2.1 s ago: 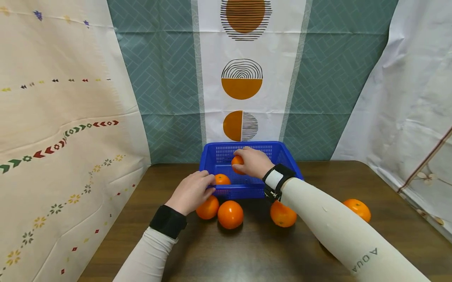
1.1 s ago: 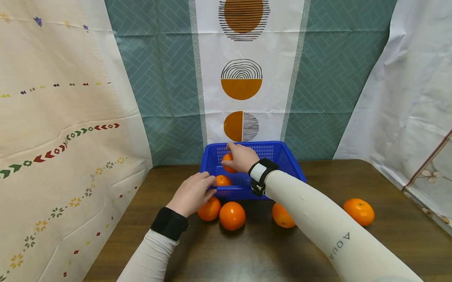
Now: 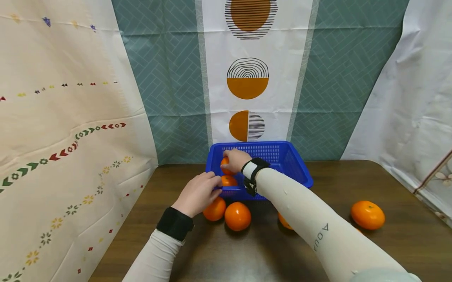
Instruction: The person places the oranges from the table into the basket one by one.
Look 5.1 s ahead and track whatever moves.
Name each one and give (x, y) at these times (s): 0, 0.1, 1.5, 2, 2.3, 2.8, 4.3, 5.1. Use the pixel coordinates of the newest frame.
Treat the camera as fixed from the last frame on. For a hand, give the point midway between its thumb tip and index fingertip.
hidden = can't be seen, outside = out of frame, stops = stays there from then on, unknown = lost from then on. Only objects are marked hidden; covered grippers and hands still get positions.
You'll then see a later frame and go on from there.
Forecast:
right hand: (220, 162) (220, 163) (220, 168) (222, 168) (224, 166) (232, 162) (267, 173) (282, 177)

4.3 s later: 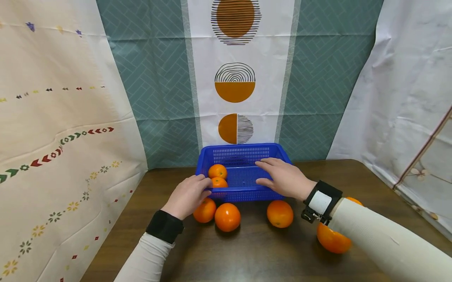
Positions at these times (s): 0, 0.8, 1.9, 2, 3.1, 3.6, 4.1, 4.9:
right hand: (255, 173) (269, 177) unknown

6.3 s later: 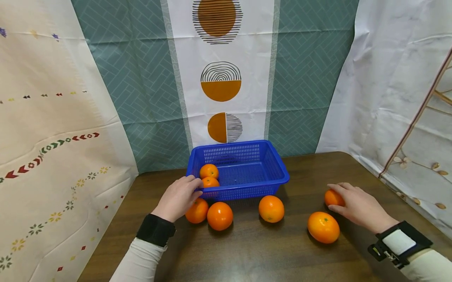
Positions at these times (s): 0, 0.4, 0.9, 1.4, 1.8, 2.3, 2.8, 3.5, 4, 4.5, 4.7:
orange: (336, 201) (335, 197) (331, 192) (323, 187) (316, 182) (299, 176) (286, 169) (261, 168) (250, 168) (239, 171) (237, 172)
right hand: (328, 199) (327, 196) (322, 191) (314, 187) (306, 181) (290, 175) (278, 168) (253, 168) (241, 169) (232, 171) (229, 172)

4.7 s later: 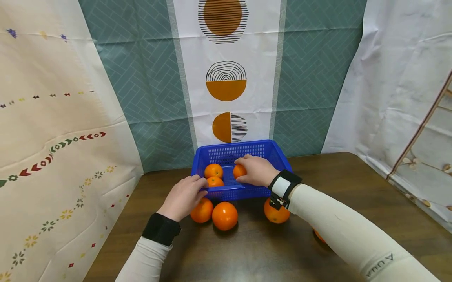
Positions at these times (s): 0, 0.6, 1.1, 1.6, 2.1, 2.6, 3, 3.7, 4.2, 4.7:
orange: (242, 172) (236, 177) (235, 179) (234, 181) stops
right hand: (234, 172) (228, 177) (227, 178) (226, 180) (226, 181) (226, 181) (225, 180) (225, 177) (225, 174) (241, 169)

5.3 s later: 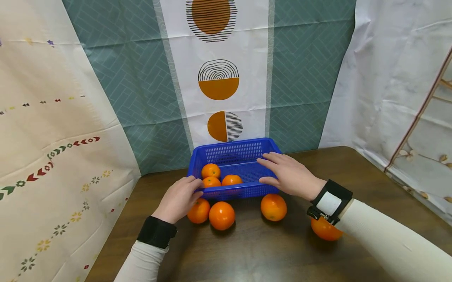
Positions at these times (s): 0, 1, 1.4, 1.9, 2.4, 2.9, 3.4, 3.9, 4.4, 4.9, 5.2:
orange: (327, 226) (327, 226) (327, 226) (327, 226) (327, 226) (327, 226) (324, 224) (322, 214) (316, 204) (303, 186) (294, 175)
right hand: (258, 171) (284, 179) (290, 184) (295, 191) (307, 211) (310, 225) (312, 227) (311, 216) (306, 206) (293, 188) (284, 176)

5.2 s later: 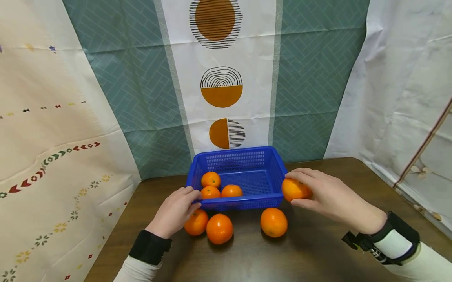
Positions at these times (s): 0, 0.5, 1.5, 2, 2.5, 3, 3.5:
orange: (297, 190) (277, 175) (256, 173) (250, 171) (247, 170) (242, 171) (237, 170)
right hand: (287, 191) (268, 175) (248, 172) (242, 171) (238, 170) (235, 171) (229, 170)

